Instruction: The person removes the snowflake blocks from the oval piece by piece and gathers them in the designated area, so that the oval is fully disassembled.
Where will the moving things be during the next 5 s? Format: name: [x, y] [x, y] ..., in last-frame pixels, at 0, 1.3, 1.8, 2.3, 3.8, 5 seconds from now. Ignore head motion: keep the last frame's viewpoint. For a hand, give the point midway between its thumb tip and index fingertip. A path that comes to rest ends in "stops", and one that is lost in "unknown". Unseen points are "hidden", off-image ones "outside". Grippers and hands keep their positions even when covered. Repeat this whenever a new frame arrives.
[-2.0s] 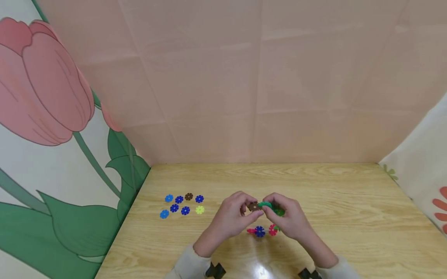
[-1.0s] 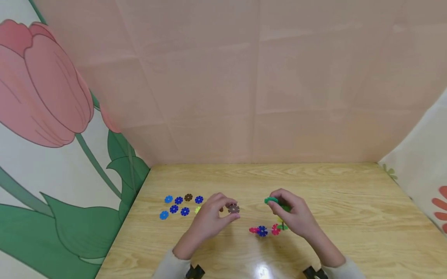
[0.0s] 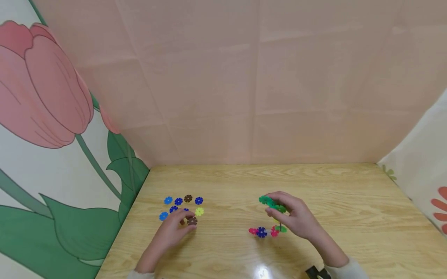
brown snowflake block: [192, 221] [176, 226] stops
teal snowflake block: [264, 199] [261, 201] [256, 204] [252, 206] [247, 207] [202, 221]
teal snowflake block: [271, 203] [269, 205] [264, 209] stops
left hand: [203, 221] [188, 226] [220, 212] [253, 205] [259, 210] [213, 219]

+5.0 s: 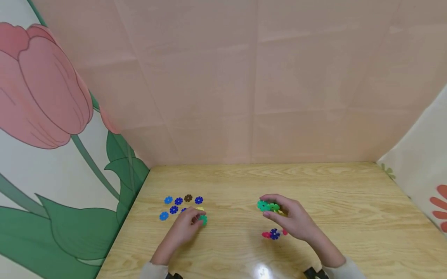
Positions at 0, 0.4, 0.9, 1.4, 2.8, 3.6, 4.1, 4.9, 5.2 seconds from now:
multicolored snowflake block chain: [279, 215] [278, 215] [276, 215] [274, 215] [273, 217] [273, 218] [274, 219] [271, 219] [274, 224]
teal snowflake block: [203, 220] [196, 224] [194, 225] hidden [195, 226] stops
teal snowflake block: [263, 205] [262, 206] [260, 206] [260, 206] [254, 209] [252, 209] [244, 204] [214, 198] [213, 197]
green snowflake block: [274, 207] [273, 207] [270, 208] [270, 209] [265, 210] [263, 209] [264, 206] [260, 200] [257, 201]
left hand: [213, 218] [206, 223] [204, 221] [225, 211] [268, 210] [267, 210] [257, 205] [227, 199] [225, 198]
right hand: [271, 207] [271, 207] [270, 207] [271, 208] [269, 211] [269, 216] [270, 211] [265, 209] [265, 211]

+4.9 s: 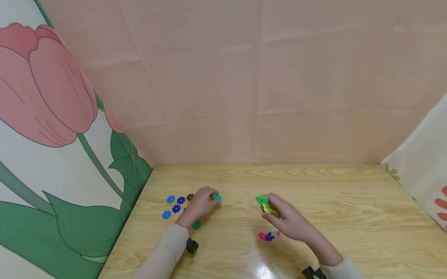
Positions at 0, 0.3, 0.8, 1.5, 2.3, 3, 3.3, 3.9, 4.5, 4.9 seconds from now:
green snowflake block: [262, 200] [259, 200] [257, 202] [255, 205] [251, 211] [246, 207] [238, 205] [220, 209] stops
yellow snowflake block: [267, 208] [264, 208] [264, 209] [263, 209] [260, 214] stops
left hand: [229, 198] [227, 198] [226, 195] [250, 198] [263, 214] [259, 210] [249, 205] [229, 207] [226, 209] [225, 206]
right hand: [267, 208] [267, 211] [268, 211] [268, 210] [268, 218] stops

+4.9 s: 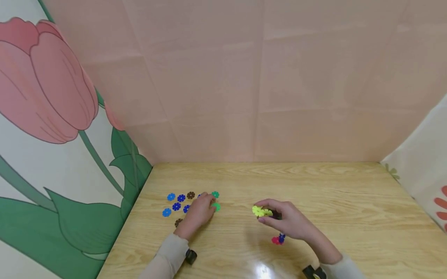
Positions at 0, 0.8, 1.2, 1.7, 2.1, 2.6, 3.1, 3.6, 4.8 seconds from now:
yellow snowflake block: [258, 211] [254, 211] [254, 212] [252, 211] [253, 211] [240, 208] [225, 216] [218, 221] hidden
yellow snowflake block: [267, 212] [263, 212] [263, 212] [262, 211] [263, 211] [264, 206] [264, 201] [261, 200] [257, 200]
left hand: [225, 204] [264, 213] [265, 213] [264, 212] [264, 213] [251, 210] [236, 217] [229, 222] [241, 209]
right hand: [266, 214] [267, 215] [267, 216] [268, 216] [268, 215] [271, 211] [271, 205] stops

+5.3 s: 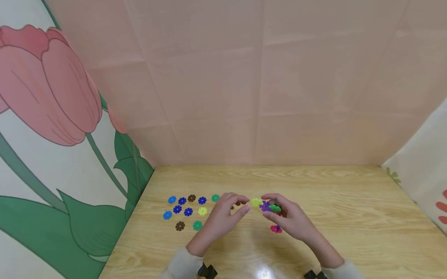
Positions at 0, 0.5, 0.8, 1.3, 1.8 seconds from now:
yellow snowflake block: [256, 202] [254, 205] [254, 205] [250, 205] [244, 204]

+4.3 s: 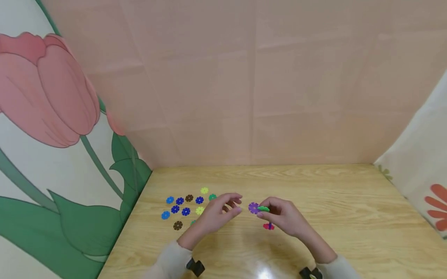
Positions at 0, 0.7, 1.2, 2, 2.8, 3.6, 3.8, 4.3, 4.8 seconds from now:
purple snowflake block: hidden [248, 211] [248, 210] [230, 198] [197, 183] [193, 185] stops

